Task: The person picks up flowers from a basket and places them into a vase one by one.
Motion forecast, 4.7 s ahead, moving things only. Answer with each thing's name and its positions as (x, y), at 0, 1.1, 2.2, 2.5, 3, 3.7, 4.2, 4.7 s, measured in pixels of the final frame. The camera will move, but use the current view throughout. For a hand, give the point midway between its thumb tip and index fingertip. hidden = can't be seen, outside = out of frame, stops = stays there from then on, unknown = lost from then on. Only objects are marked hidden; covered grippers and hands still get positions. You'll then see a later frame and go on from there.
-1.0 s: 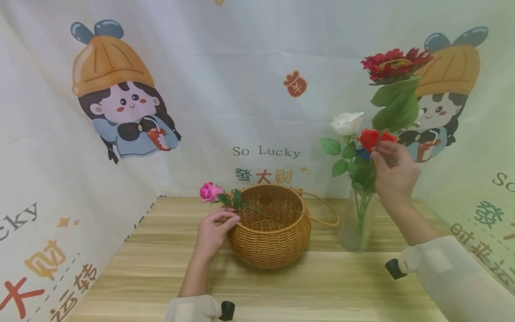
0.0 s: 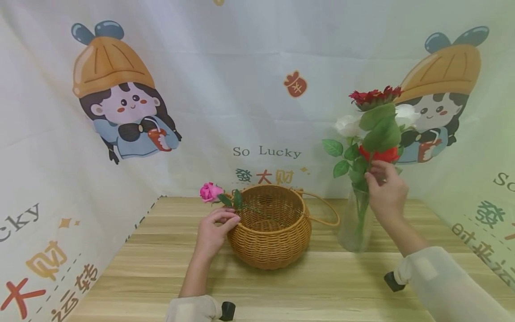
dark red gerbera flower: (376, 99) (352, 114) (341, 138) (346, 144) stops
right hand: (356, 168) (352, 174) (350, 173) (346, 176) (331, 181) (295, 188) (272, 184) (261, 183)

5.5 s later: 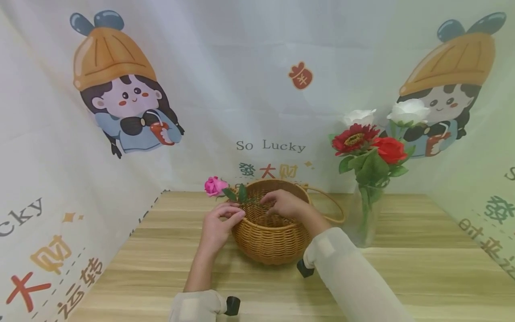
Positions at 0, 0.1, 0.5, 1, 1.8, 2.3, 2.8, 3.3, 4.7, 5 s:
pink rose: (216, 187) (216, 187) (216, 187) (225, 171) (245, 152) (259, 134) (263, 130) (275, 123) (344, 97) (369, 90)
right hand: (257, 205) (256, 208) (256, 211) (257, 206) (261, 196) (264, 188) (264, 187) (270, 183) (304, 167) (318, 163)

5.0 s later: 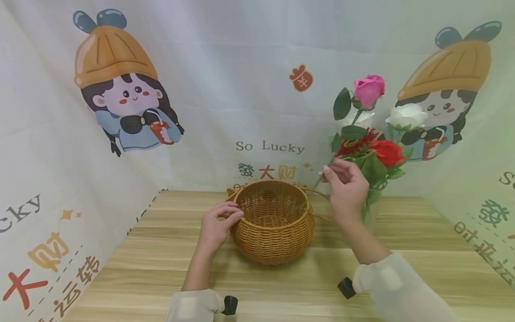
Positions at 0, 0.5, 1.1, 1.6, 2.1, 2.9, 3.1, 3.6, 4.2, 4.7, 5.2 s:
pink rose: (369, 93) (388, 96) (433, 73) (446, 66) (435, 81) (413, 107) (410, 113) (402, 127) (400, 136) stops
right hand: (317, 164) (337, 168) (368, 152) (381, 144) (378, 152) (369, 169) (368, 173) (363, 182) (361, 188) (361, 192) (360, 201)

